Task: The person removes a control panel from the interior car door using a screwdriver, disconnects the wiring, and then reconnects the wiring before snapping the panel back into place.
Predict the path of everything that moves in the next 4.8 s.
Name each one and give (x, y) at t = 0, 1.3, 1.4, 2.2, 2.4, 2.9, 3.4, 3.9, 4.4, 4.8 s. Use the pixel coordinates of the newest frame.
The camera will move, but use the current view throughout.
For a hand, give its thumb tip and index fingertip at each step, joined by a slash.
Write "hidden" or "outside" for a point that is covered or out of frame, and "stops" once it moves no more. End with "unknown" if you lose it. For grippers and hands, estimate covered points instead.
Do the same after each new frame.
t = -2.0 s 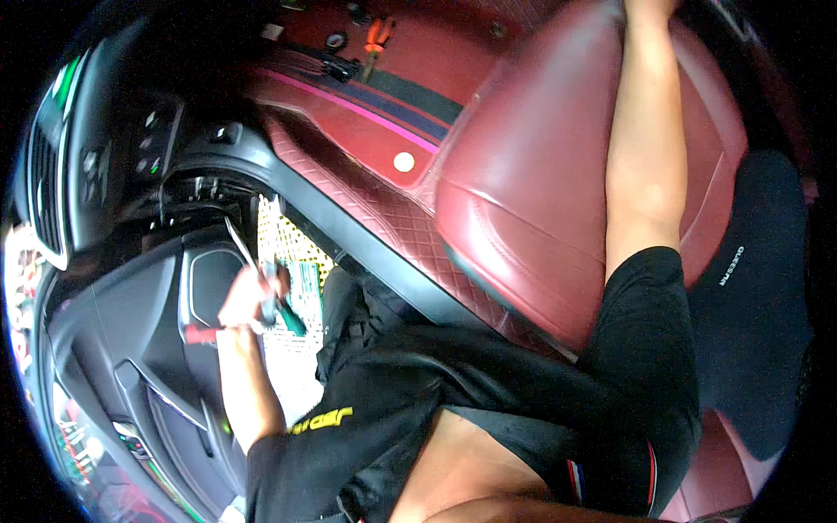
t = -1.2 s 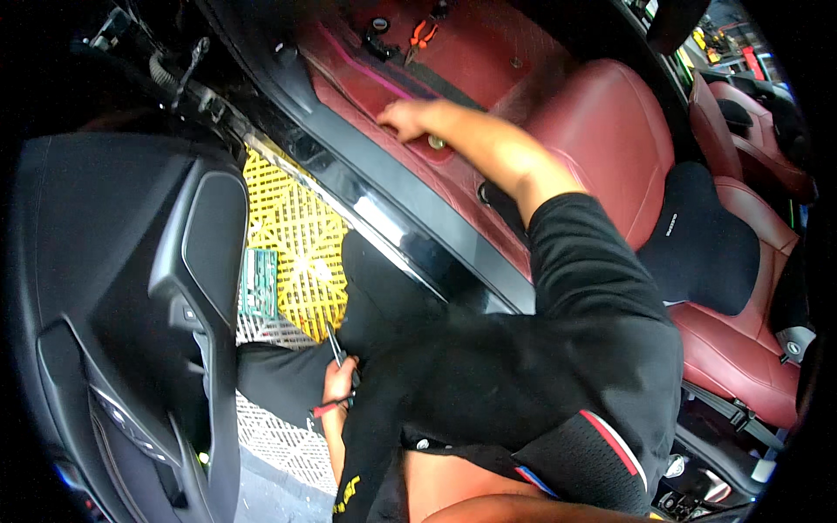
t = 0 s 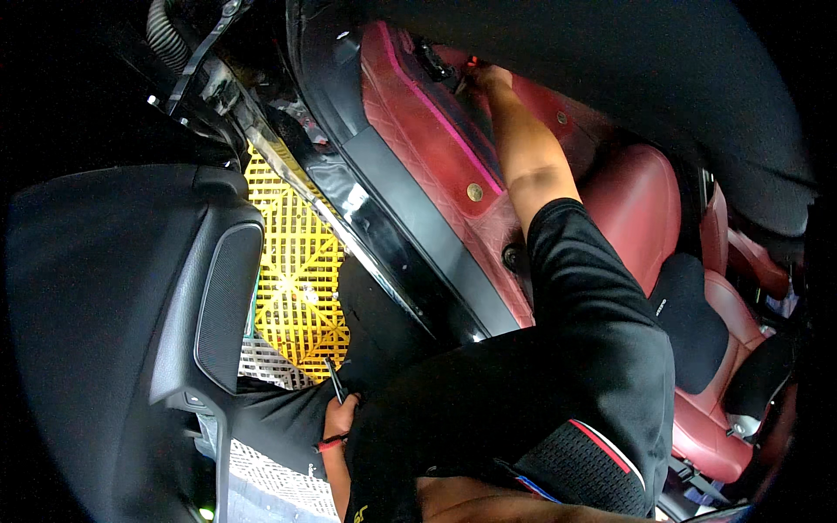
orange-handled pliers: (469, 69) (427, 50) (430, 51) (483, 58) (472, 59) (444, 62) (467, 134) (514, 158) (537, 199) (357, 354)
black plastic control panel: (438, 63) (438, 63) (438, 63) (438, 63) (438, 63) (437, 82) (461, 164) (493, 171) (513, 213) (344, 379)
green-handled screwdriver: (336, 382) (349, 376) (348, 374) (342, 371) (339, 376) (337, 373) (325, 381) (338, 392) (332, 405) (336, 397)
red-handled ratchet wrench: (332, 442) (344, 434) (346, 433) (336, 428) (336, 436) (332, 431) (318, 440) (320, 434) (313, 435) (313, 424)
left hand: (356, 395)/(357, 404) (367, 387)/(366, 396) (367, 386)/(364, 395) (360, 386)/(358, 399) (358, 386)/(357, 400) (357, 384)/(356, 397) (345, 386)/(343, 393) (344, 385)/(345, 394) (334, 381)/(337, 387) (330, 371)/(333, 366)
right hand: (484, 52)/(486, 62) (414, 77)/(424, 71) (414, 78)/(423, 75) (471, 29)/(464, 32) (456, 15)/(456, 19) (445, 86)/(463, 71) (464, 155)/(474, 151) (472, 167)/(488, 178) (501, 195)/(509, 204) (352, 373)/(365, 357)

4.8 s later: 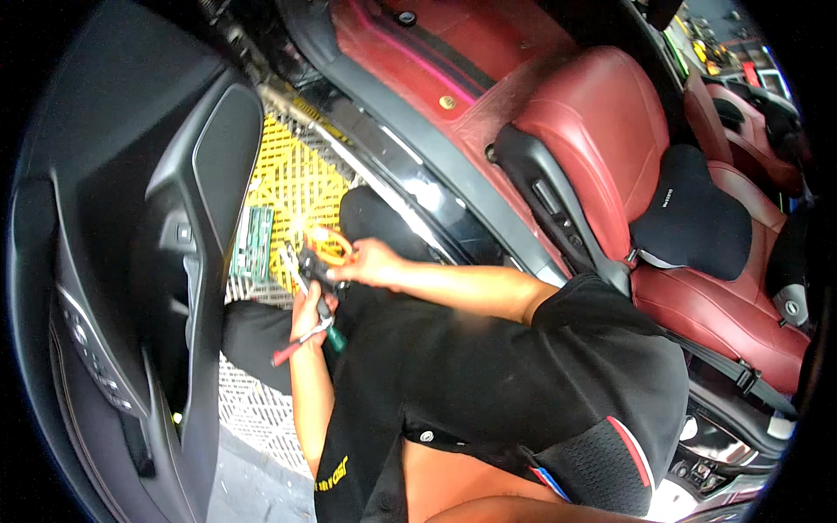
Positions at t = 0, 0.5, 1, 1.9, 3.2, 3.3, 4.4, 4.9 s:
orange-handled pliers: (331, 247) (421, 27) (418, 21) (298, 242) (251, 224) (247, 238) (247, 227) (247, 227)
black plastic control panel: (318, 271) (319, 289) (326, 283) (309, 355) (317, 369) (317, 371) (296, 319) (280, 321)
green-handled screwdriver: (322, 314) (327, 326) (334, 325) (314, 312) (293, 364) (294, 368) (296, 371) (301, 362)
red-handled ratchet wrench: (298, 343) (307, 350) (316, 356) (338, 363) (318, 440) (321, 440) (317, 369) (316, 367)
black tape roll: (407, 18) hidden hidden hidden (252, 249) stops
left hand: (314, 282)/(320, 282) (314, 295)/(320, 292) (326, 296)/(335, 298) (327, 320)/(331, 322) (319, 378)/(322, 375) (320, 378)/(323, 374) (281, 348)/(293, 345) (297, 354)/(295, 348)
right hand: (332, 277)/(349, 268) (418, 49)/(439, 44) (409, 37)/(431, 32) (321, 244)/(327, 225) (250, 219)/(247, 221) (250, 222)/(247, 224) (291, 327)/(288, 327) (278, 337)/(282, 333)

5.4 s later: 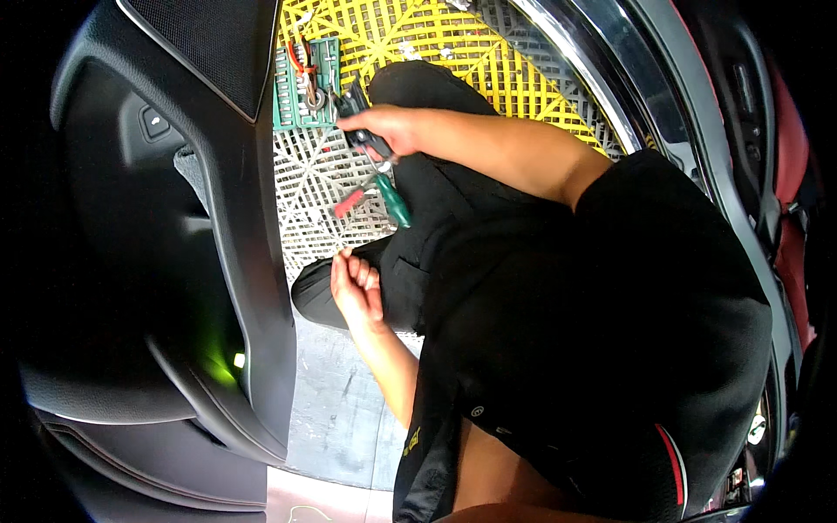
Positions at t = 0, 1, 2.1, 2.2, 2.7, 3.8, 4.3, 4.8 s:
black plastic control panel: (362, 120) (333, 58) (560, 261) (557, 295) (600, 461) hidden hidden hidden
green-handled screwdriver: (387, 191) (302, 107) (302, 107) (302, 107) hidden hidden hidden hidden
red-handled ratchet wrench: (358, 194) (290, 105) hidden hidden hidden hidden hidden hidden
left hand: (338, 257)/(349, 252) (373, 295)/(366, 276) (379, 250)/(363, 268) (386, 270)/(368, 281) (504, 486)/(508, 472) unknown
right hand: (333, 125)/(343, 138) (323, 61)/(322, 59) (573, 257)/(575, 231) (575, 297)/(581, 272) (595, 471)/(616, 457) unknown

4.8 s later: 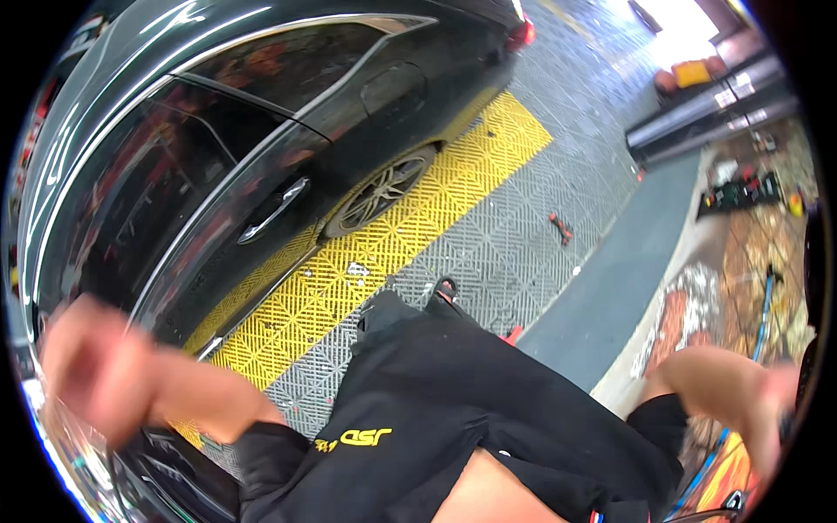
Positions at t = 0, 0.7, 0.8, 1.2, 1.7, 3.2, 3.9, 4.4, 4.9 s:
black plastic control panel: hidden (547, 297) (548, 277) (524, 211) (559, 205) (479, 214) (335, 218) (439, 406) (423, 505)
black rear car door: (196, 216) (207, 204) (204, 206) (201, 314) (254, 396) stops
left hand: (73, 293)/(74, 270) (290, 229)/(281, 223) (291, 235)/(283, 227) (328, 349)/(314, 341) (466, 406)/(473, 412) (437, 330)/(439, 333) (470, 326)/(468, 321) (476, 343)/(470, 339) (507, 418)/(505, 413)

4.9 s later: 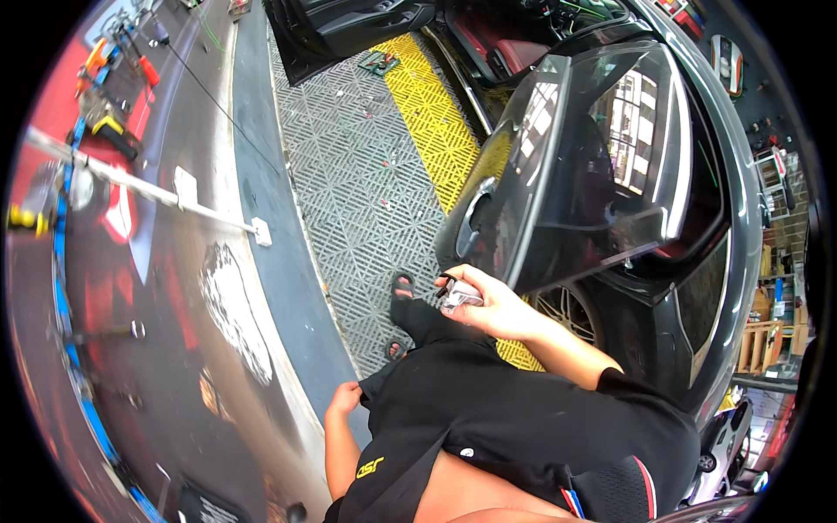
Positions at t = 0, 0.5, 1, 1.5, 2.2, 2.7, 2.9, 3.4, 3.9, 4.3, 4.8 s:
black plastic control panel: (458, 294) (372, 167) (357, 115) (317, 122) hidden hidden hidden hidden hidden hidden hidden
green-handled screwdriver: hidden hidden hidden hidden (390, 56) (388, 61) (388, 62) (434, 50) (471, 13) (428, 80) (321, 275)
left hand: (362, 388)/(365, 386) (365, 164)/(374, 164) (361, 110)/(361, 122) (326, 108)/(326, 111) (372, 81)/(367, 84) (371, 75)/(364, 76) (371, 79)/(362, 81) (412, 73)/(408, 77) (435, 38)/(449, 42) (423, 65)/(427, 71) (498, 118)/(509, 127)
right hand: (447, 313)/(439, 284) (372, 203)/(382, 162) outside outside (424, 80)/(436, 83) (432, 79)/(441, 81) (432, 78)/(438, 80) (415, 80)/(421, 89) (446, 42)/(444, 45) (402, 96)/(401, 107) (333, 277)/(328, 294)

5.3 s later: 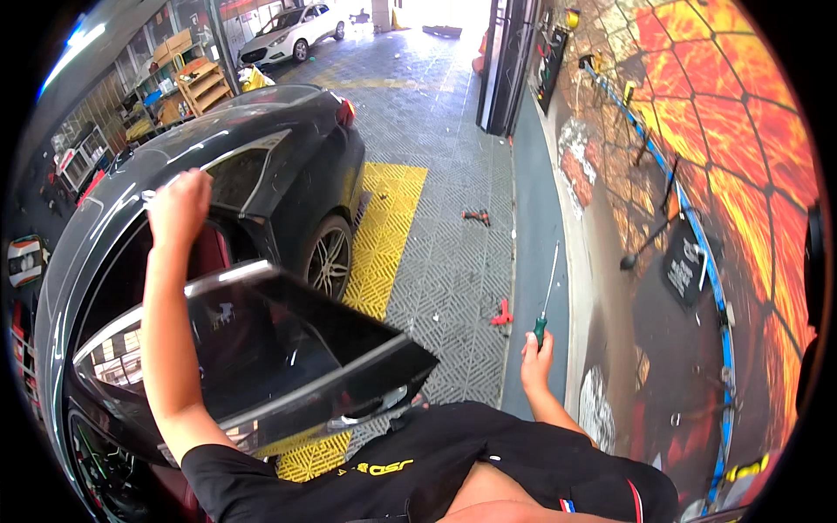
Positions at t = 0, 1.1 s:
black plastic control panel: (148, 197) (316, 258)
green-handled screwdriver: (544, 311) (457, 197)
left hand: (205, 181)/(198, 185) (284, 244)/(291, 243)
right hand: (532, 334)/(534, 332) (466, 225)/(468, 226)

